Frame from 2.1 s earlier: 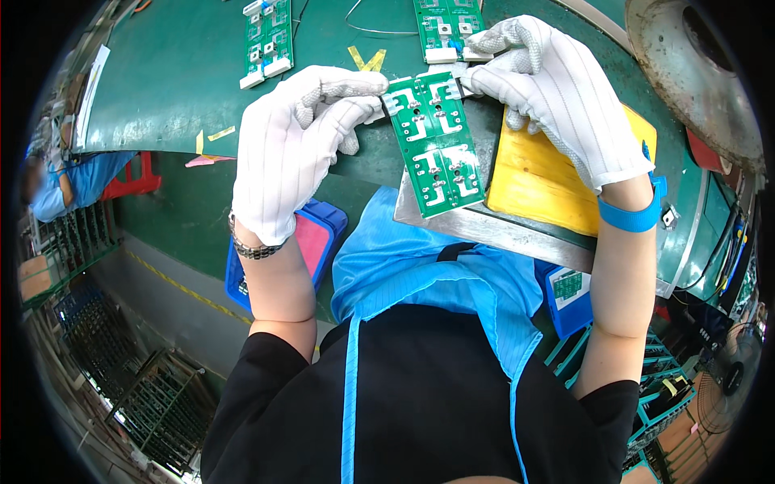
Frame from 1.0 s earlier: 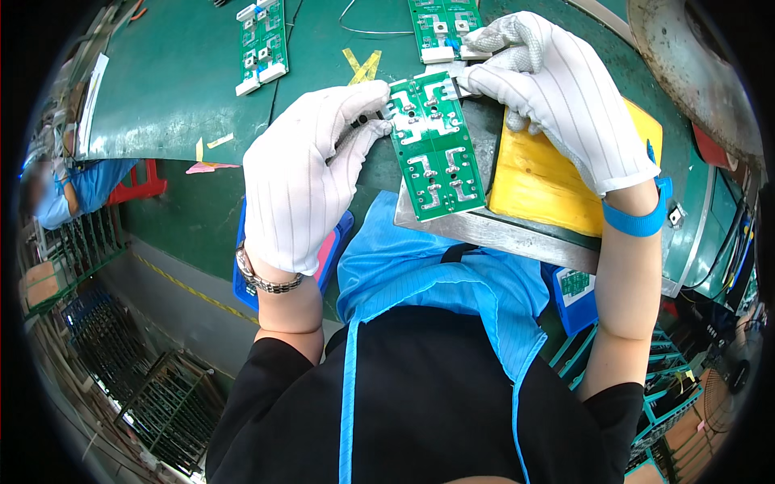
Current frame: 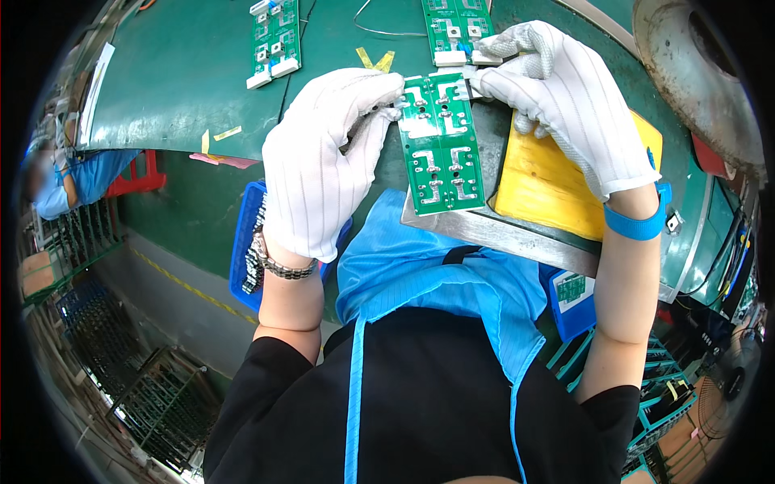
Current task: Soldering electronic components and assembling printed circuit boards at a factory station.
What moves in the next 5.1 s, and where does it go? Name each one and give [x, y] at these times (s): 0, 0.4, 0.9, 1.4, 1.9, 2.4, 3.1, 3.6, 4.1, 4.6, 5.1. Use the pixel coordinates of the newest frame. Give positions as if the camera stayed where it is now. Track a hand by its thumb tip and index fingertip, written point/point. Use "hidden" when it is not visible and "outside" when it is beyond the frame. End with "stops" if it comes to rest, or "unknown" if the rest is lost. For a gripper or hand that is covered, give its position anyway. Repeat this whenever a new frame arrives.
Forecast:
green circuit board: [441, 143] [447, 141] [441, 137] [416, 138] [447, 121] stops
three-legged power transistor: [395, 103] [392, 100] [377, 103] [380, 100] stops
three-legged power transistor: hidden hidden hidden hidden [664, 212] hidden hidden [404, 125] stops
left hand: [378, 112]/[391, 84] [381, 109]/[390, 71] [379, 114]/[382, 78] [373, 106]/[378, 76] [635, 216]/[665, 175] [666, 218]/[662, 195] [614, 225]/[634, 203] [385, 138]/[396, 113] stops
right hand: [476, 75]/[496, 54] [485, 77]/[502, 55] [495, 78]/[496, 51] [516, 121]/[513, 83] [681, 230]/[690, 215] [691, 240]/[699, 227] [685, 214]/[690, 190] [499, 143]/[492, 121] [509, 135]/[497, 119] stops

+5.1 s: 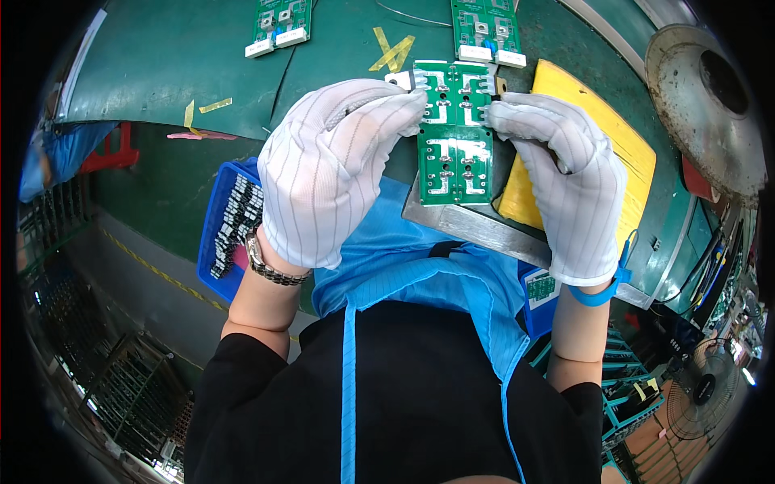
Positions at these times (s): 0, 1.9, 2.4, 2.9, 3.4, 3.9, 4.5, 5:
three-legged power transistor: hidden hidden [675, 228] [413, 144] [409, 142] hidden hidden hidden
left hand: [390, 125]/[412, 102] [640, 240]/[653, 233] [670, 229]/[689, 216] [397, 152]/[401, 116] [396, 152]/[412, 125] [385, 142]/[398, 101] [210, 74]/[226, 59] [235, 43]/[250, 32]
right hand: [519, 139]/[510, 119] outside [668, 346]/[680, 350] [645, 252]/[661, 243] [641, 247]/[656, 237] [640, 256]/[656, 251] [696, 339]/[698, 340] [701, 298]/[713, 297]

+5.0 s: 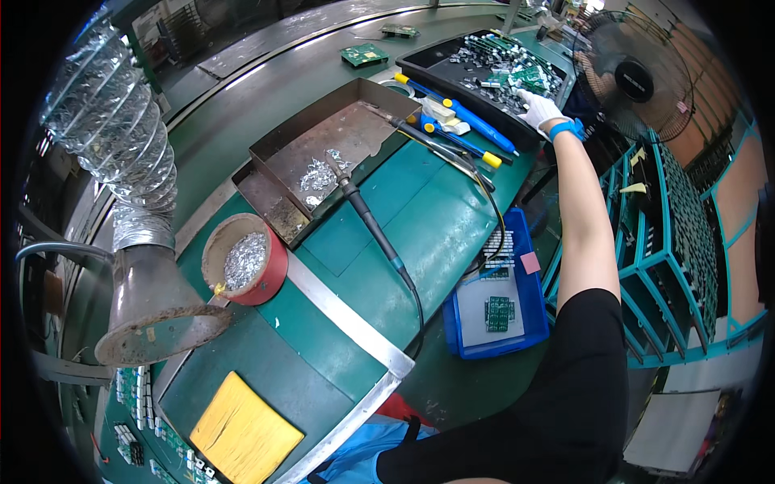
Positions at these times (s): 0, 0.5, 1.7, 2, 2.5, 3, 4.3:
handful of black transistors: hidden hidden hidden hidden [526, 84] [271, 345] [261, 385]
left hand: outside/[178, 483] outside/[181, 483] outside outside outside outside outside
right hand: [518, 117]/[518, 92] [506, 107]/[518, 104] [498, 102]/[501, 113] [509, 91]/[519, 91] [523, 67]/[523, 67] [278, 333]/[272, 324] [319, 327]/[307, 307]

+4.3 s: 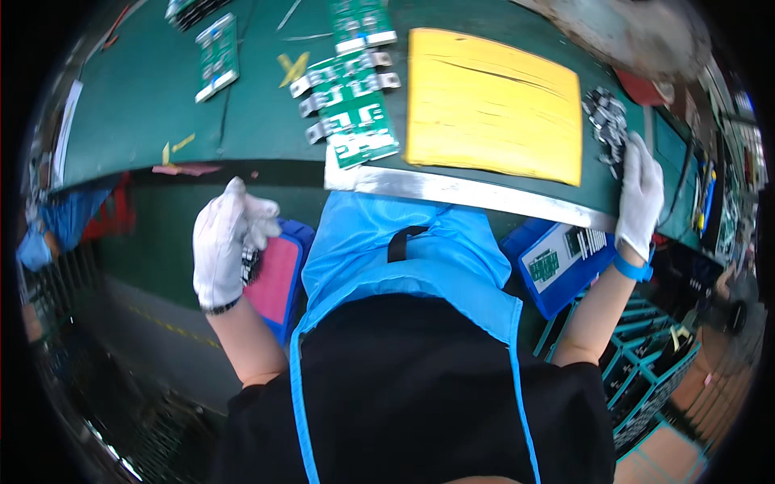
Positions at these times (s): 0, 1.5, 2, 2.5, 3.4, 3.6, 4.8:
three-legged power transistor: hidden [575, 154] [389, 114] [390, 108] stops
three-legged power transistor: hidden hidden [285, 185] [298, 170] [333, 160] [333, 160] hidden
left hand: [232, 181]/[264, 210] [470, 231]/[489, 201] [274, 184]/[269, 144] [284, 174]/[274, 159] [325, 174]/[322, 153] [323, 172]/[319, 156] [318, 175]/[316, 163]
right hand: [632, 151]/[635, 133] [578, 160]/[588, 133] [406, 130]/[396, 107] [410, 112]/[396, 89] [425, 103]/[416, 74] [427, 106]/[417, 79] [608, 185]/[619, 171]

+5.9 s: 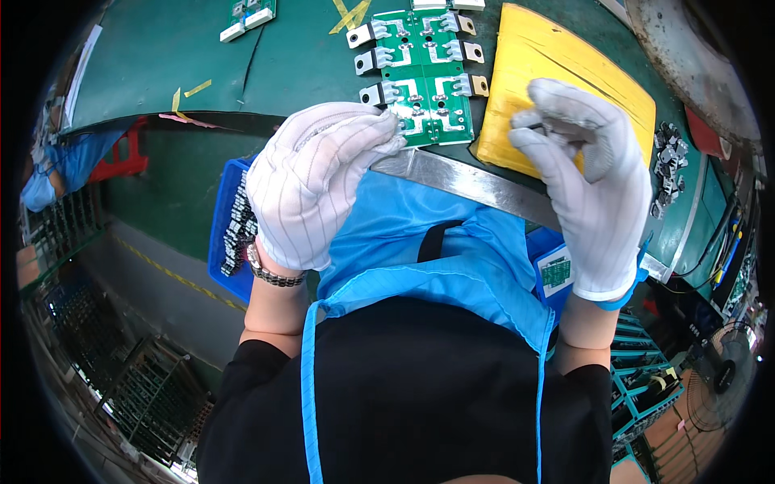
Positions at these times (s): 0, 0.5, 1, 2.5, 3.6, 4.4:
yellow rectangular pad: [567, 91] [567, 91] [567, 91] [577, 120] [456, 146] [421, 153]
three-legged power transistor: [523, 121] [479, 121] [481, 122] [483, 118] hidden hidden
left hand: [376, 145]/[381, 126] [380, 149]/[391, 126] [382, 149]/[391, 125] [379, 142]/[380, 112] [382, 278]/[351, 161] [347, 256]/[348, 185]
right hand: [532, 137]/[543, 104] [501, 118]/[497, 78] [508, 112]/[506, 66] [590, 147]/[625, 54] outside outside

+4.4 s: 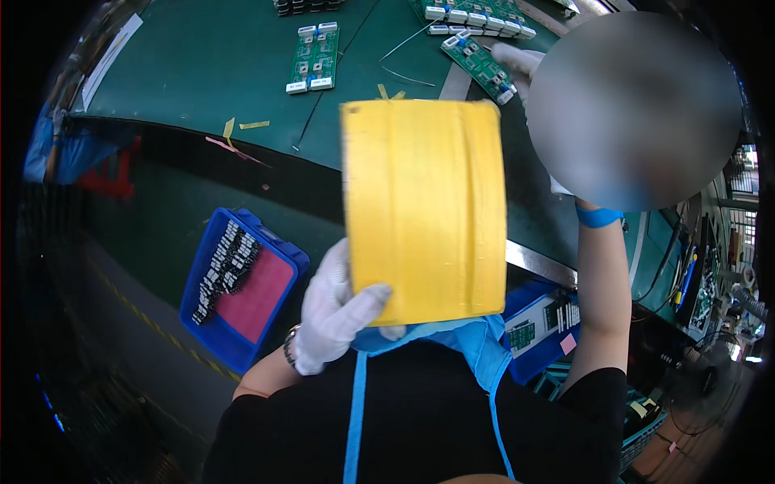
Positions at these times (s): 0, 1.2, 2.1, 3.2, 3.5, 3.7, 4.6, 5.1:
yellow rectangular pad: [424, 212] [446, 190] [513, 183] stops
green circuit board with white connectors: [480, 67] [463, 58] stops
left hand: [371, 281]/[368, 231] [408, 248]/[401, 235] [439, 207]/[494, 197] [478, 230]/[532, 148] [500, 229]/[552, 141] [520, 218]/[577, 143] [515, 208]/[581, 158] [537, 215]/[586, 151]
right hand: [520, 79]/[503, 57] [436, 148]/[445, 106] [572, 222]/[577, 223] [556, 231]/[604, 188] [556, 227]/[606, 182] [551, 225]/[597, 179] [563, 235]/[597, 182] [573, 241]/[604, 185]

